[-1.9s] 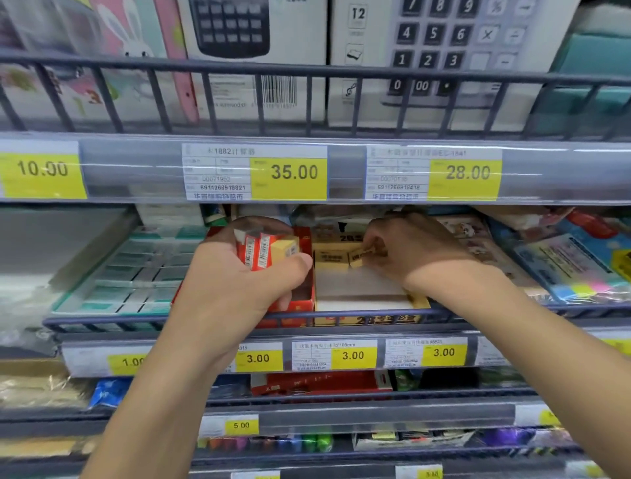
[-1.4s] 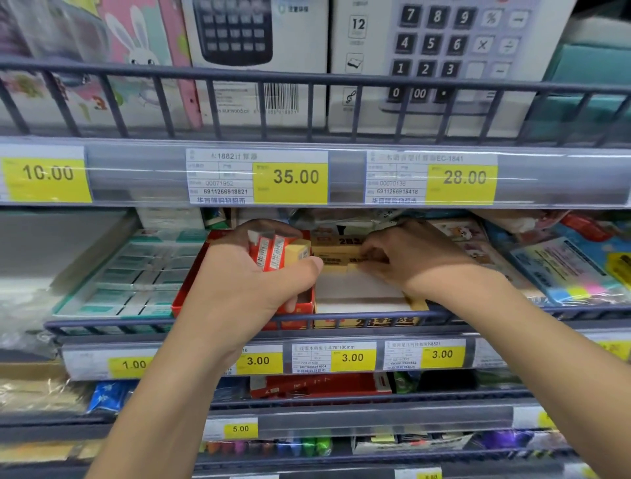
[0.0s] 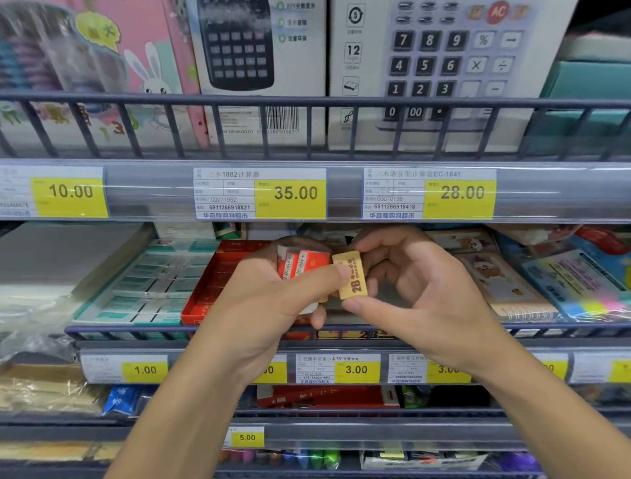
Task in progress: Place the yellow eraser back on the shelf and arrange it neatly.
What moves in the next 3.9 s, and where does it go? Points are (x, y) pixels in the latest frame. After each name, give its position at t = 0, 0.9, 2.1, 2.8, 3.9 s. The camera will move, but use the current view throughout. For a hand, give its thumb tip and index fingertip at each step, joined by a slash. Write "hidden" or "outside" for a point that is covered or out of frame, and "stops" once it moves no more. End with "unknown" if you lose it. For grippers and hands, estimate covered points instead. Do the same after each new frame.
yellow 2B eraser: (350, 275) (375, 272) hidden hidden hidden
yellow 2B eraser: hidden hidden (331, 288) (363, 277) (355, 289)
white eraser in red sleeve: (312, 267) (300, 261) (308, 272) stops
left hand: (346, 273)/(345, 289) (330, 274)/(326, 288) (341, 283)/(347, 289) (345, 281)/(341, 288) (343, 278)/(346, 289)
right hand: (345, 301)/(354, 251) (376, 275)/(376, 269) (335, 303)/(330, 266) (368, 280)/(361, 266) (361, 302)/(360, 274)

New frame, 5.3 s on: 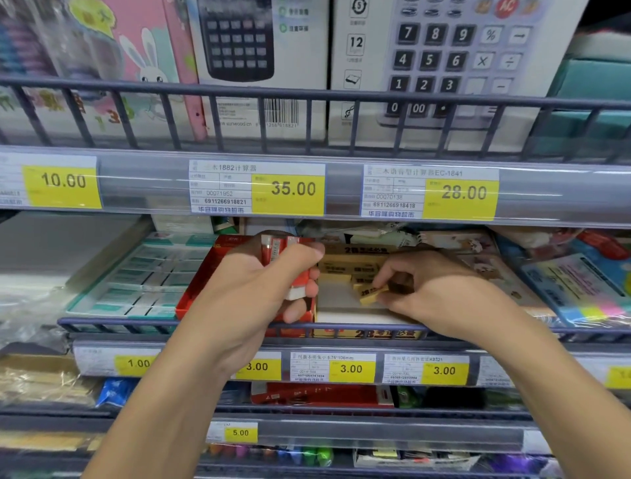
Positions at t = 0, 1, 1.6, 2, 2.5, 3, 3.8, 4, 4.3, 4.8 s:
white eraser in red sleeve: (298, 265) (346, 279) (303, 298) (292, 260) (299, 255) (283, 260) hidden hidden hidden hidden
white eraser in red sleeve: (277, 251) (316, 279) (243, 297) (148, 260) (160, 255) (159, 260) (197, 258) (201, 254) (238, 229) (230, 250)
white eraser in red sleeve: (266, 250) (303, 279) (226, 300) (125, 259) (126, 247) (119, 248) (133, 260) (127, 259) (135, 250) (126, 249)
left hand: (318, 254)/(327, 267) (356, 257)/(371, 284) (292, 283)/(282, 298) (179, 253)/(179, 276) (173, 254)/(163, 269) (159, 240)/(172, 258) (162, 249)/(178, 282) (167, 246)/(161, 283) (163, 245)/(160, 259) (151, 247)/(151, 259)
right hand: (370, 296)/(376, 292) (348, 294)/(336, 258) (314, 310)/(306, 277) (281, 274)/(273, 250) (276, 258)/(272, 239) (265, 257)/(261, 244) (188, 270)/(176, 270) (191, 269)/(194, 239) (215, 233)/(241, 252) (217, 258)/(211, 241)

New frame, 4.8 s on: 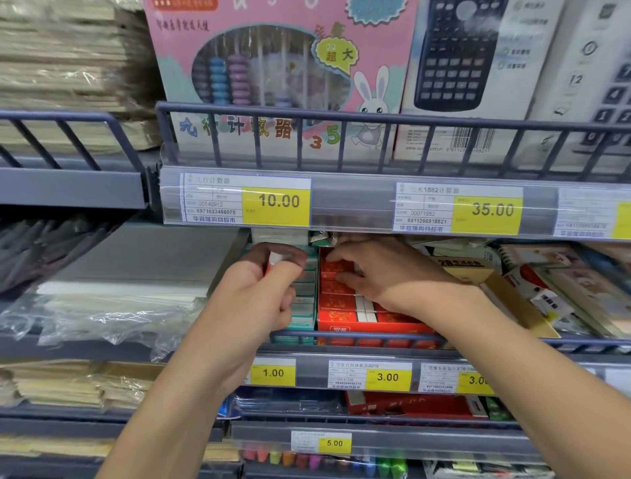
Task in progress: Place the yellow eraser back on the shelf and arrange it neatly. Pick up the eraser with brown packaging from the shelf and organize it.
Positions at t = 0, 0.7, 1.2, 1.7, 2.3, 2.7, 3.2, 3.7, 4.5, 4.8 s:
white eraser in red sleeve: (274, 263) (318, 275) (343, 296) (369, 272) (343, 284) (339, 293) (339, 293) hidden hidden hidden
left hand: (296, 261)/(295, 272) (326, 269)/(336, 253) (353, 286)/(332, 260) (351, 313)/(342, 299) (351, 330)/(343, 322) (332, 318)/(338, 298) outside outside outside outside
right hand: (333, 270)/(321, 254) (344, 281)/(342, 252) (350, 319)/(330, 258) (372, 281)/(375, 263) (336, 287)/(332, 272) (360, 277)/(356, 258) outside outside outside outside

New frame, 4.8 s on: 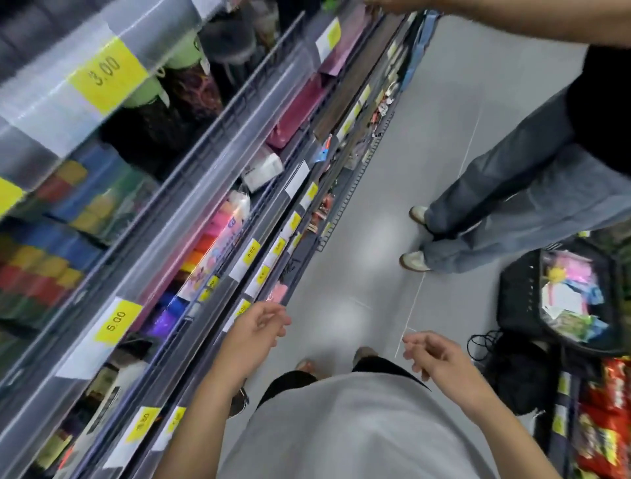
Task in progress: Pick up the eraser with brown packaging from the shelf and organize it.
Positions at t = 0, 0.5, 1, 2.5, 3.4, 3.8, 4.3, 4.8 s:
left hand: (285, 316)/(287, 311) (255, 234)/(260, 218) outside outside outside outside outside outside
right hand: (411, 352)/(404, 347) (348, 200)/(342, 197) outside outside outside outside outside outside

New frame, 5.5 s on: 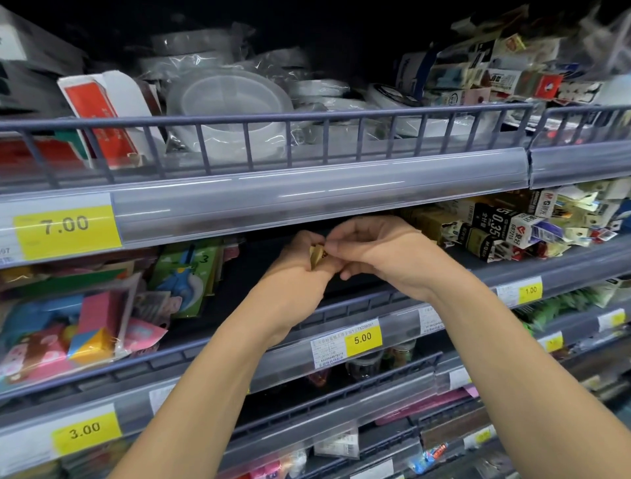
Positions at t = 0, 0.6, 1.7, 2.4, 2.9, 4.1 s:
bunch of yellow erasers: (317, 256) (317, 256) (309, 246) (338, 250) (332, 255) (330, 255)
left hand: (336, 250)/(333, 244) (335, 247)/(335, 248) (332, 237)/(332, 228) (360, 240)/(362, 230) (333, 217)/(337, 229) (352, 255)/(350, 237)
right hand: (327, 248)/(329, 244) (391, 250)/(384, 241) (334, 261)/(323, 251) (414, 270)/(427, 272) (336, 248)/(343, 229) (388, 275)/(409, 269)

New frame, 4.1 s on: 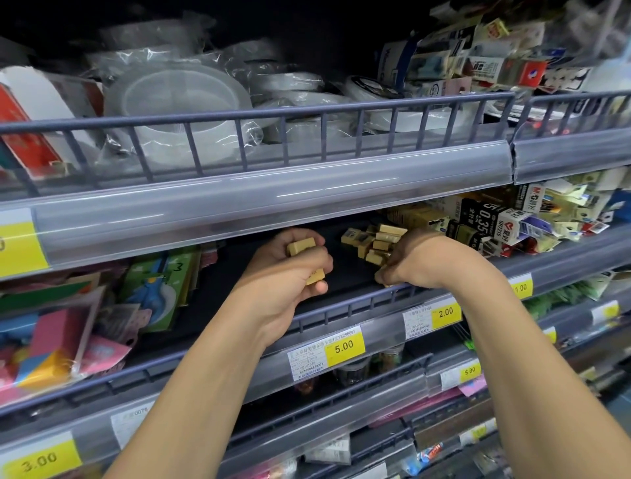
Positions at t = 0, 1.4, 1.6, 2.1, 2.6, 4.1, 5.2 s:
bunch of yellow erasers: (307, 260) outside outside hidden hidden hidden hidden
yellow 2B eraser: (386, 279) outside outside outside hidden hidden outside
left hand: (330, 259)/(327, 240) outside outside outside unknown
right hand: (372, 277)/(395, 270) outside outside outside unknown

